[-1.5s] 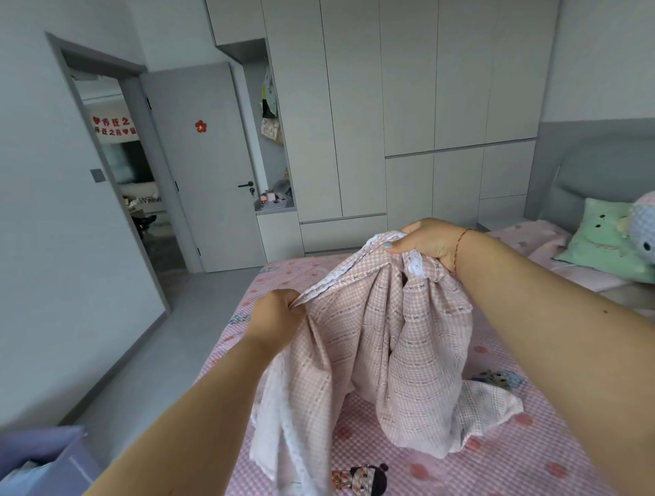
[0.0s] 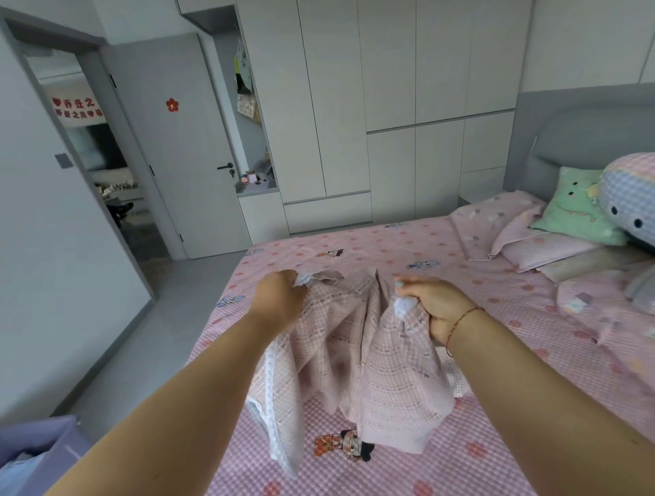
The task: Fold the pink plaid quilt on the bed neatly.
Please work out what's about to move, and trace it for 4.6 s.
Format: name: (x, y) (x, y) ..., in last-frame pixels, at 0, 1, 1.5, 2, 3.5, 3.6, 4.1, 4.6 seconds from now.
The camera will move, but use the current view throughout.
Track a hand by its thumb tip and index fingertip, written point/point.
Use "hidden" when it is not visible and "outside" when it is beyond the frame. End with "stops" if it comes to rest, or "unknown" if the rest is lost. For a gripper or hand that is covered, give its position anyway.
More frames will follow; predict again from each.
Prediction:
pink plaid quilt: (358, 353) (345, 404) (341, 412) (347, 417) (352, 406) (351, 400) (362, 404) (355, 413)
left hand: (302, 281)/(297, 296) (343, 482)/(335, 471) outside/(307, 487) (312, 453)/(294, 486) (353, 426)/(341, 407) (375, 441)/(362, 391) (378, 423)/(380, 420) (357, 461)/(334, 441)
right hand: (395, 292)/(391, 282) (385, 417)/(382, 396) (348, 489)/(367, 478) outside (360, 402)/(372, 416) (352, 403)/(362, 414) (379, 363)/(375, 381) (418, 362)/(409, 362)

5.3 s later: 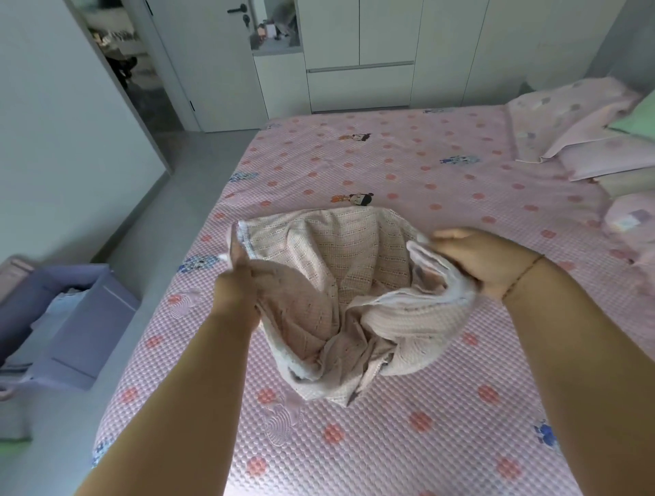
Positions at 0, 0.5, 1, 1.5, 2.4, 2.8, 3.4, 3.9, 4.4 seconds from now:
pink plaid quilt: (346, 291) (350, 287) (358, 280) (359, 279) (360, 261) (360, 282) (351, 295) (342, 278) (350, 280)
left hand: (248, 264)/(261, 274) (325, 284)/(327, 288) (360, 277)/(350, 262) (337, 265)/(351, 240) (344, 215)/(344, 226) (310, 238)/(311, 243) (281, 285)/(285, 290) (297, 271)/(302, 272) (302, 265)/(305, 266)
right hand: (416, 249)/(407, 255) (384, 234)/(398, 256) (351, 207)/(341, 217) (352, 205)/(347, 216) (373, 246)/(355, 282) (375, 327)/(358, 377) (383, 323)/(384, 326) (369, 259)/(357, 283) (339, 341)/(343, 346)

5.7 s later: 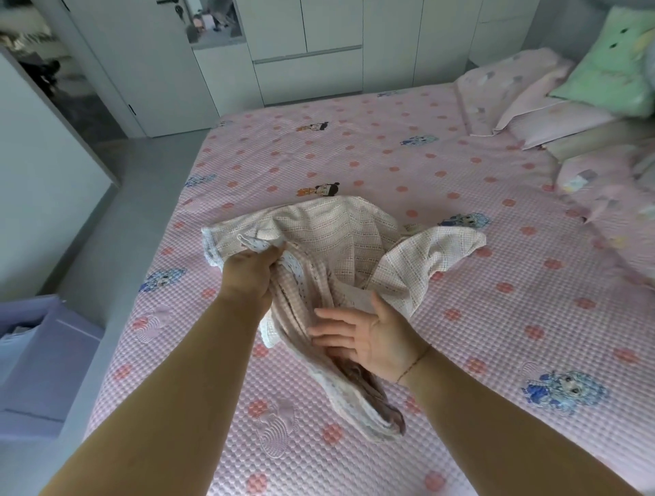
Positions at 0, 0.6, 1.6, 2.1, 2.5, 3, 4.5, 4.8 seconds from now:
pink plaid quilt: (338, 286) (323, 285) (333, 294) (337, 294) (337, 293) (338, 291) (334, 292) (331, 289)
left hand: (287, 247)/(287, 256) (275, 259)/(276, 266) (313, 257)/(308, 264) (314, 243)/(302, 252) unknown
right hand: (370, 290)/(319, 319) (292, 316)/(285, 315) (368, 310)/(335, 301) (390, 306)/(378, 305) unknown

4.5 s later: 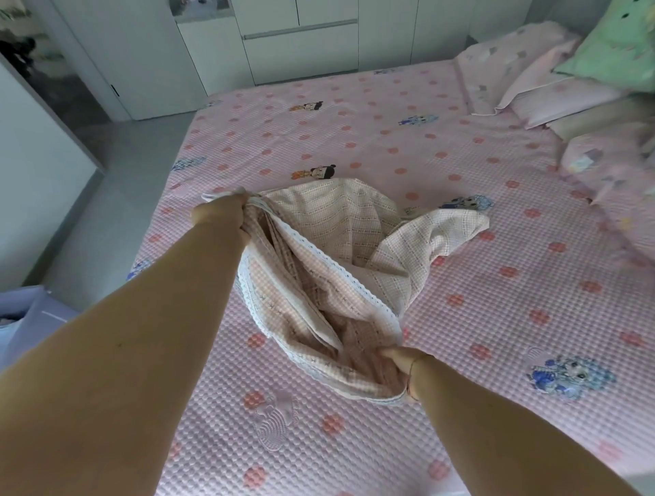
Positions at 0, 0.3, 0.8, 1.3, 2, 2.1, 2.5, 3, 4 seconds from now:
pink plaid quilt: (333, 278) (330, 276) (326, 266) (321, 270) (319, 280) stops
left hand: (252, 187)/(237, 194) (237, 190)/(224, 203) (234, 194)/(224, 205) (236, 194)/(223, 206) (229, 199)/(217, 208) (238, 201)/(228, 209) (236, 202)/(224, 214) (232, 215)/(225, 226) (241, 232)/(244, 236)
right hand: (367, 354)/(372, 367) (368, 350)/(365, 357) (379, 274)/(398, 264) (333, 311)/(346, 326) (322, 425)/(342, 424) (325, 398)/(326, 413) (350, 307)/(339, 294) (363, 343)/(364, 338) (300, 312)/(290, 314)

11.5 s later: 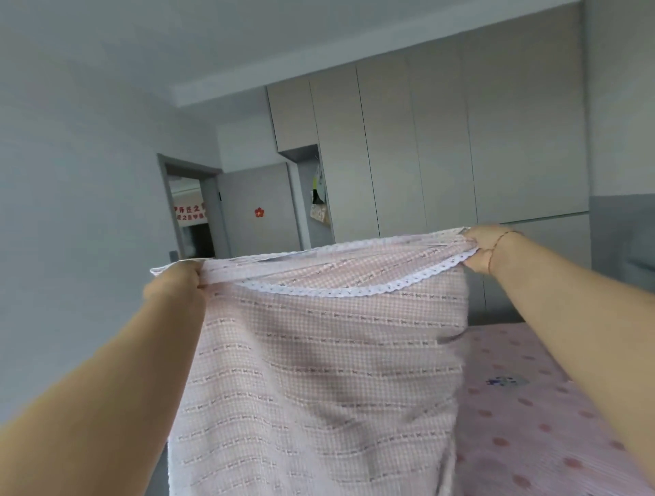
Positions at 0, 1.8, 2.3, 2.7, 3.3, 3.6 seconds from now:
pink plaid quilt: (322, 368) hidden hidden (365, 438) outside outside

